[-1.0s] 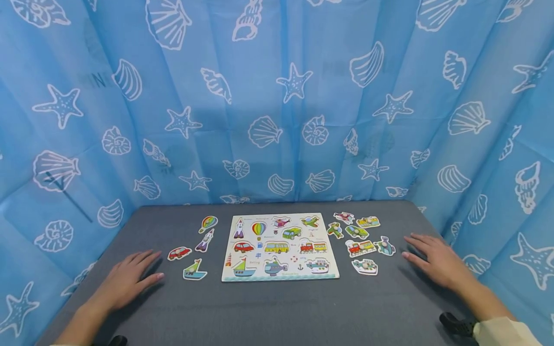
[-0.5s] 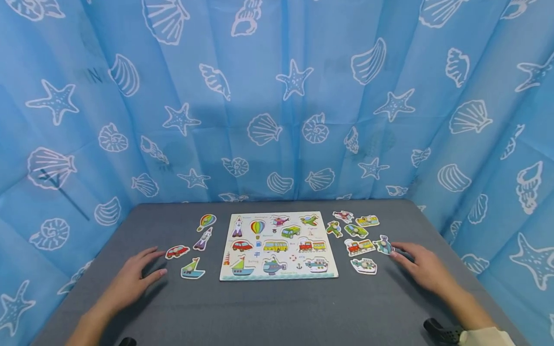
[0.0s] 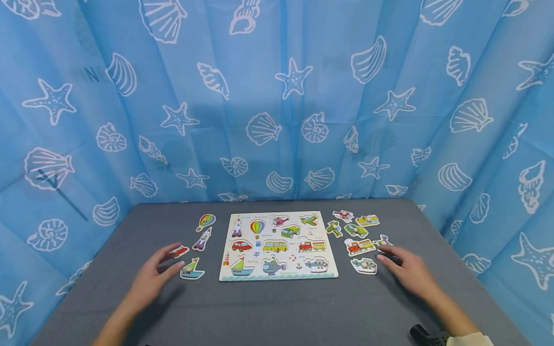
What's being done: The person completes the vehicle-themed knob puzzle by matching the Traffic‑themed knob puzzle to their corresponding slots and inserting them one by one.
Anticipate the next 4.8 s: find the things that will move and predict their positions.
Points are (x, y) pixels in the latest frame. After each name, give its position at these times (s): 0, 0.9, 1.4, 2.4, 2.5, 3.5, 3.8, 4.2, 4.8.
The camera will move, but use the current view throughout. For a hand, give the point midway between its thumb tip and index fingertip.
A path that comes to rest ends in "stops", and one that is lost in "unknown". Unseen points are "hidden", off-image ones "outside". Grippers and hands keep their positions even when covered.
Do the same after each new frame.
white ship puzzle piece: (364, 266) (364, 266) (364, 266) (362, 266) (362, 265) (336, 254) (321, 261) (315, 264) (313, 265)
left hand: (188, 252) (225, 252) (237, 257) (239, 268) stops
right hand: (383, 253) (368, 261) (367, 264) (368, 266) (369, 265) (341, 253) (328, 258) (321, 262) (319, 265)

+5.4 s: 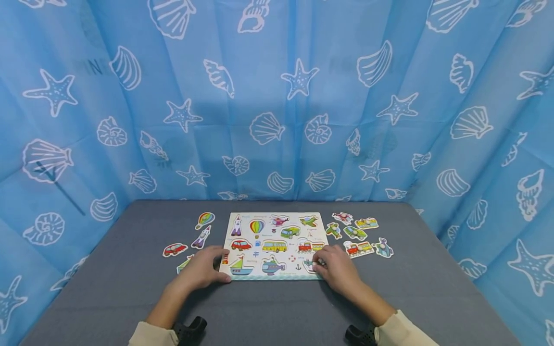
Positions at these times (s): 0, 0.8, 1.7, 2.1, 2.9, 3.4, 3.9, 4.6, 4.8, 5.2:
green airplane puzzle piece: (333, 230) (333, 230) (333, 230) (333, 230) (330, 229) (330, 224) (319, 220) (309, 222) stops
right hand: (318, 266) (320, 267) (326, 245) (337, 230) (339, 231) (339, 226) (330, 221) (318, 222) stops

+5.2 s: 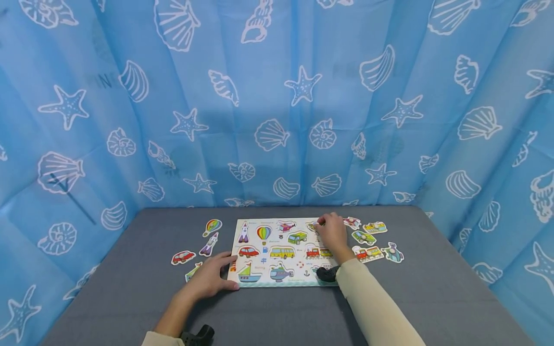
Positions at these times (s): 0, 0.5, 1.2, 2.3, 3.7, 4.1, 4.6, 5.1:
green truck puzzle piece: (364, 238) (364, 238) (364, 238) (364, 238) (360, 237) (357, 235) (345, 230) (333, 228)
right hand: (322, 225) (321, 224) (320, 225) (332, 225) (368, 238) (365, 236) (354, 231) (341, 228)

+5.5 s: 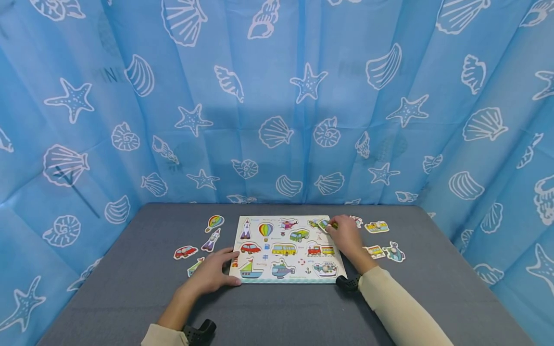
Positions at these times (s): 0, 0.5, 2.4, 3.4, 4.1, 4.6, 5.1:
green truck puzzle piece: (326, 227) (316, 227) (297, 235) stops
right hand: (334, 226) (323, 226) (302, 236) (323, 234) (353, 245) (367, 251) (370, 253)

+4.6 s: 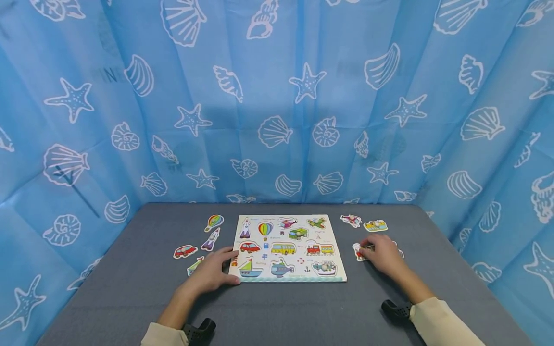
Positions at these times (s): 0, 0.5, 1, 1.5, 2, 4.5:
red and yellow train puzzle piece: (360, 252) (363, 252) (364, 252) (361, 251) (348, 247) (314, 248)
right hand: (365, 250) (369, 252) (372, 253) (369, 251) (356, 246) (322, 250)

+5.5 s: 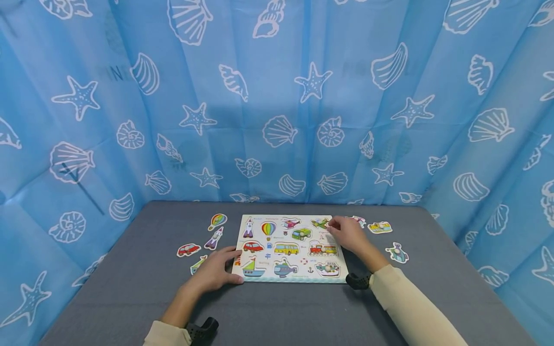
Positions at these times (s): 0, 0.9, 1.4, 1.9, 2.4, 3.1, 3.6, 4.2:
pink helicopter puzzle piece: (358, 221) (349, 220) (351, 221) (351, 225) (349, 228) (335, 221) (322, 222) (313, 225)
right hand: (334, 228) (357, 222) (362, 221) (360, 224) (357, 227) (342, 221) (331, 222) (320, 224)

